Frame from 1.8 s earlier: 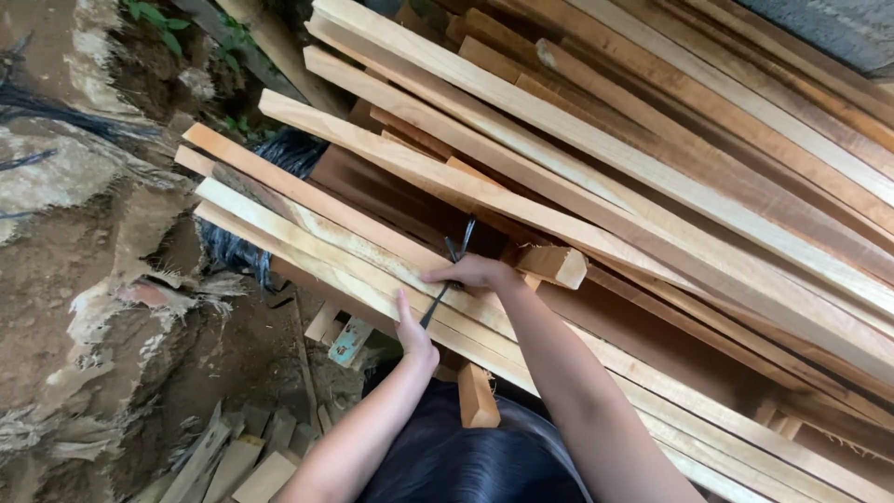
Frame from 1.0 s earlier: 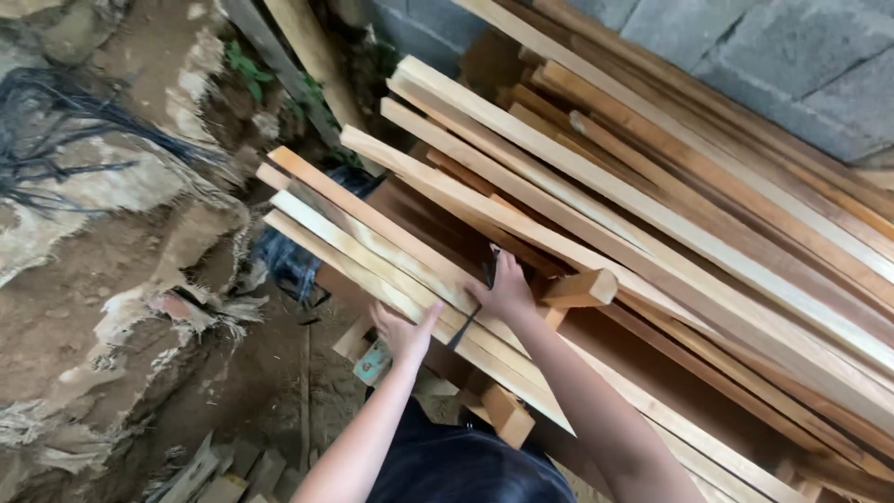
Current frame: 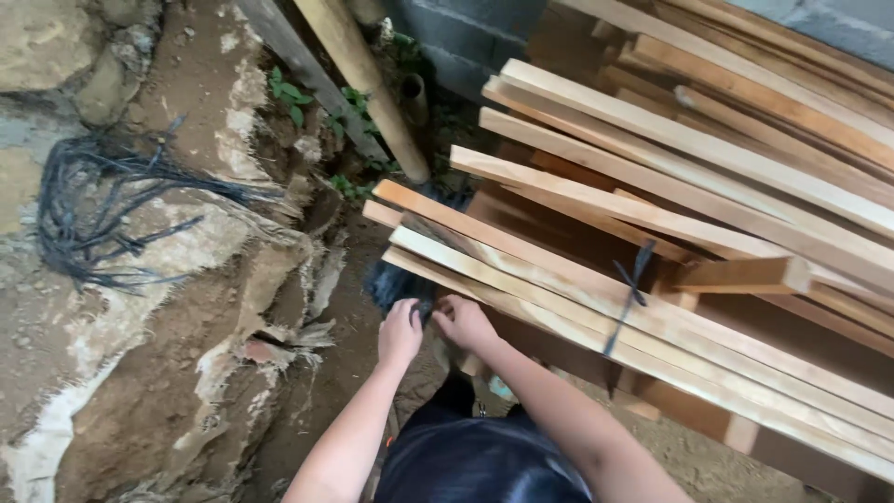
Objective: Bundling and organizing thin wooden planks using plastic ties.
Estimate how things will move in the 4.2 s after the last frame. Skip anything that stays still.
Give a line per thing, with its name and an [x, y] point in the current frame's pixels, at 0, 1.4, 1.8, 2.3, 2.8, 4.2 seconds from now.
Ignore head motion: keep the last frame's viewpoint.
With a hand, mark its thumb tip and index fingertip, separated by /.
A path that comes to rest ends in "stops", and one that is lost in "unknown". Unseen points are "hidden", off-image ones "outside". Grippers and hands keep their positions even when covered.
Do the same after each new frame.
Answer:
black plastic tie strip: [423, 309] [536, 317] [644, 335] [728, 411] [767, 424] outside
left hand: [418, 315]/[419, 303] [437, 312]/[424, 303] [518, 336]/[510, 333] [611, 380]/[607, 348] [639, 363]/[606, 339] outside
right hand: [434, 316]/[441, 305] [522, 321]/[529, 323] [646, 340]/[641, 337] [740, 420]/[734, 411] [786, 442]/[778, 430] outside

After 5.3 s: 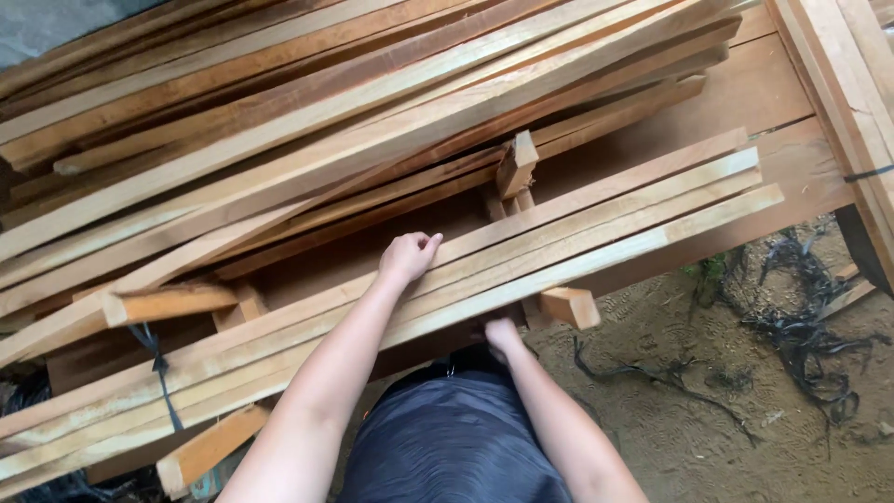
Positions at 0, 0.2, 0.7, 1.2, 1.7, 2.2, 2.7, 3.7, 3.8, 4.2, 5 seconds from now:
black plastic tie strip: hidden hidden hidden [456, 238] [455, 219] [456, 238] [455, 231] [466, 238] [465, 242] [473, 243] [476, 263]
left hand: [439, 239]/[432, 250] [447, 242]/[433, 256] [472, 230]/[453, 251] [460, 226]/[461, 220] [463, 232]/[462, 222] [460, 242]/[460, 233] [461, 242]/[458, 241] [463, 252]/[461, 240] [464, 254]/[460, 246] [468, 253]/[460, 251] [449, 239]/[456, 247]
right hand: [479, 320]/[475, 322] [489, 301]/[479, 295] [481, 290]/[472, 288] [490, 301]/[480, 301] [493, 313]/[489, 318] [480, 299]/[486, 323] [473, 300]/[475, 316] [478, 300]/[478, 318] [477, 298]/[478, 316] [479, 299]/[478, 315] [494, 242]/[465, 250]

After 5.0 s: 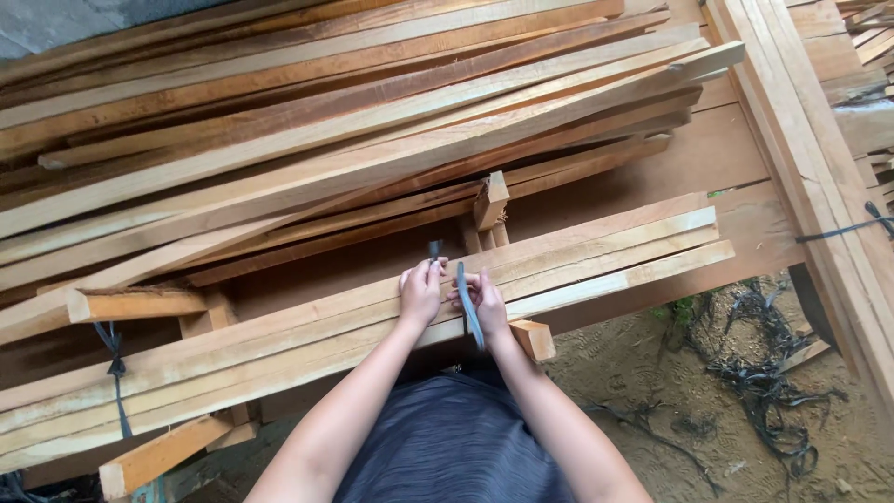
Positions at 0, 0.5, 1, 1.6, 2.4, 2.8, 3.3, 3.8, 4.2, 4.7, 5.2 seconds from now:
black plastic tie strip: [464, 291] [435, 243] [436, 248] [447, 253] [438, 253] [443, 269] [440, 262] [443, 257] [444, 265] [445, 259] [444, 271]
left hand: [440, 265]/[445, 273] [439, 251]/[447, 256] [429, 241]/[440, 254] [448, 249]/[448, 261] [450, 260]/[447, 263] [447, 252]/[445, 263] [445, 248]/[443, 264] [441, 240]/[448, 253] [438, 236]/[446, 250] [450, 240]/[457, 257] [444, 241]/[451, 253]
right hand: [482, 271]/[454, 278] [439, 274]/[444, 259] [442, 265]/[439, 267] [452, 258]/[445, 258] [458, 270]/[451, 255] [448, 272]/[442, 282] [446, 269]/[446, 256] [445, 265]/[442, 276] [446, 281]/[445, 281] stops

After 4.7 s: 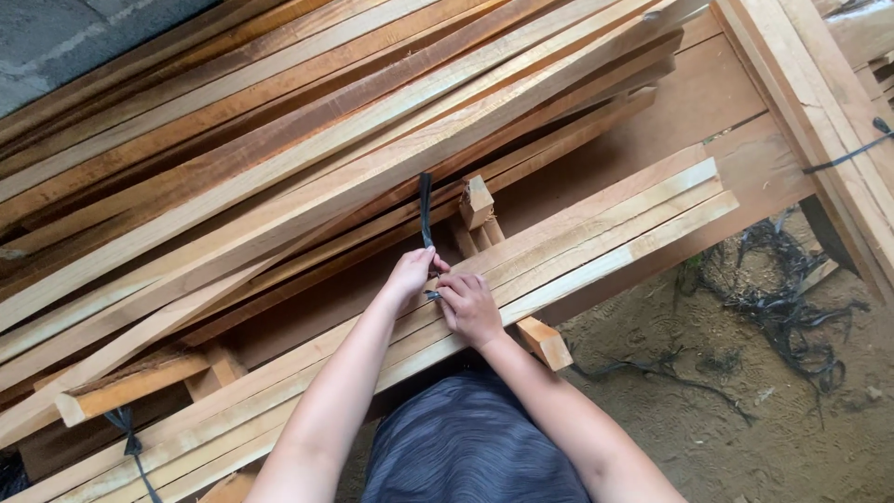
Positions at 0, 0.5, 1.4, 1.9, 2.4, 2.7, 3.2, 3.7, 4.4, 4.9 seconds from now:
black plastic tie strip: [433, 274] [435, 284] [438, 281] [436, 275] [432, 278] [431, 273] [433, 269] [431, 279] [420, 257] [438, 259]
left hand: [435, 250]/[445, 265] [428, 247]/[438, 259] [443, 282]/[444, 271] [442, 270]/[442, 270] [438, 259]/[441, 265] [434, 253]/[442, 262] [425, 252]/[436, 253] [423, 246]/[431, 249] [418, 255]/[426, 255] [420, 247]/[428, 264]
right hand: [439, 297]/[438, 296] [437, 298]/[440, 302] [437, 300]/[439, 301] [435, 297]/[439, 300] [433, 300]/[436, 302] [428, 299]/[432, 301] [431, 280]/[425, 291] [434, 301]/[431, 302] [424, 265]/[428, 274] [437, 264]/[428, 270]

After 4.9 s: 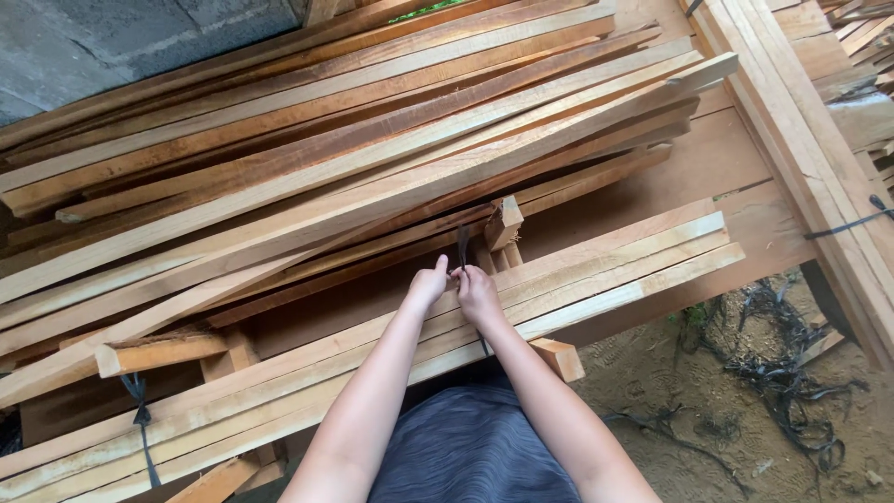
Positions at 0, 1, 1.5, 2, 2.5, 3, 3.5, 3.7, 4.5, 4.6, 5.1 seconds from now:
left hand: [445, 260]/[450, 278] [453, 250]/[450, 272] [462, 266]/[460, 275] [463, 276]/[461, 275] [460, 277]/[459, 273] [460, 275]/[460, 276] [458, 273]/[457, 278] [458, 273]/[458, 278] [462, 267]/[457, 271] stops
right hand: [463, 274]/[453, 280] [464, 274]/[458, 278] [466, 271]/[462, 278] [466, 270]/[464, 278] [457, 282]/[466, 274] [463, 283]/[461, 277] [458, 286]/[458, 293] [448, 295]/[457, 300] [465, 300]/[471, 311] [468, 305]/[474, 316] [457, 307]/[474, 316]

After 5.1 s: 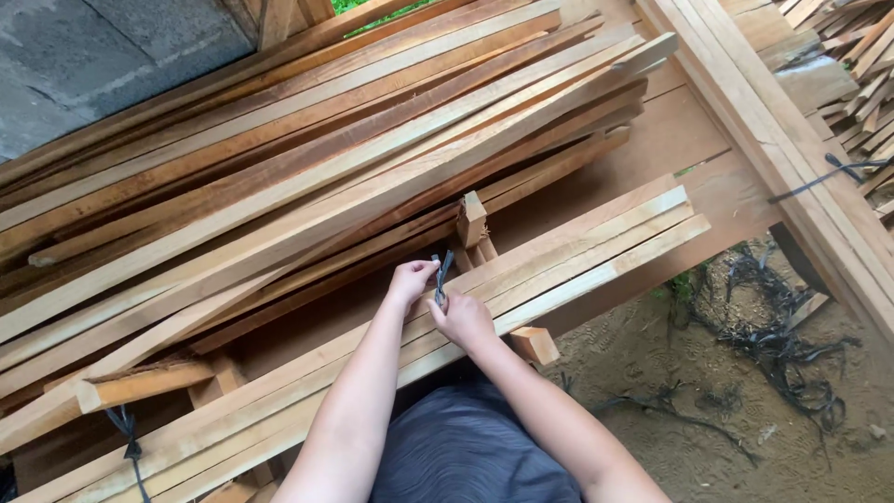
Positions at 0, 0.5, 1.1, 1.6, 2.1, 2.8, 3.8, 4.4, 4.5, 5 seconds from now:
left hand: [437, 267]/[435, 269] [431, 263]/[434, 269] [434, 255]/[433, 260] [437, 281]/[437, 278] [436, 288]/[439, 282] [392, 402]/[362, 343] [328, 435]/[303, 379] [326, 438]/[302, 381] [327, 437]/[304, 380] [329, 435]/[310, 379]
right hand: [432, 307]/[451, 315] [437, 294]/[444, 308] [440, 302]/[451, 311] [432, 265]/[434, 268] [430, 260]/[434, 262] [433, 346]/[443, 296] [425, 349]/[438, 303] [353, 362]/[369, 331] [340, 370]/[370, 339] [322, 373]/[360, 342]

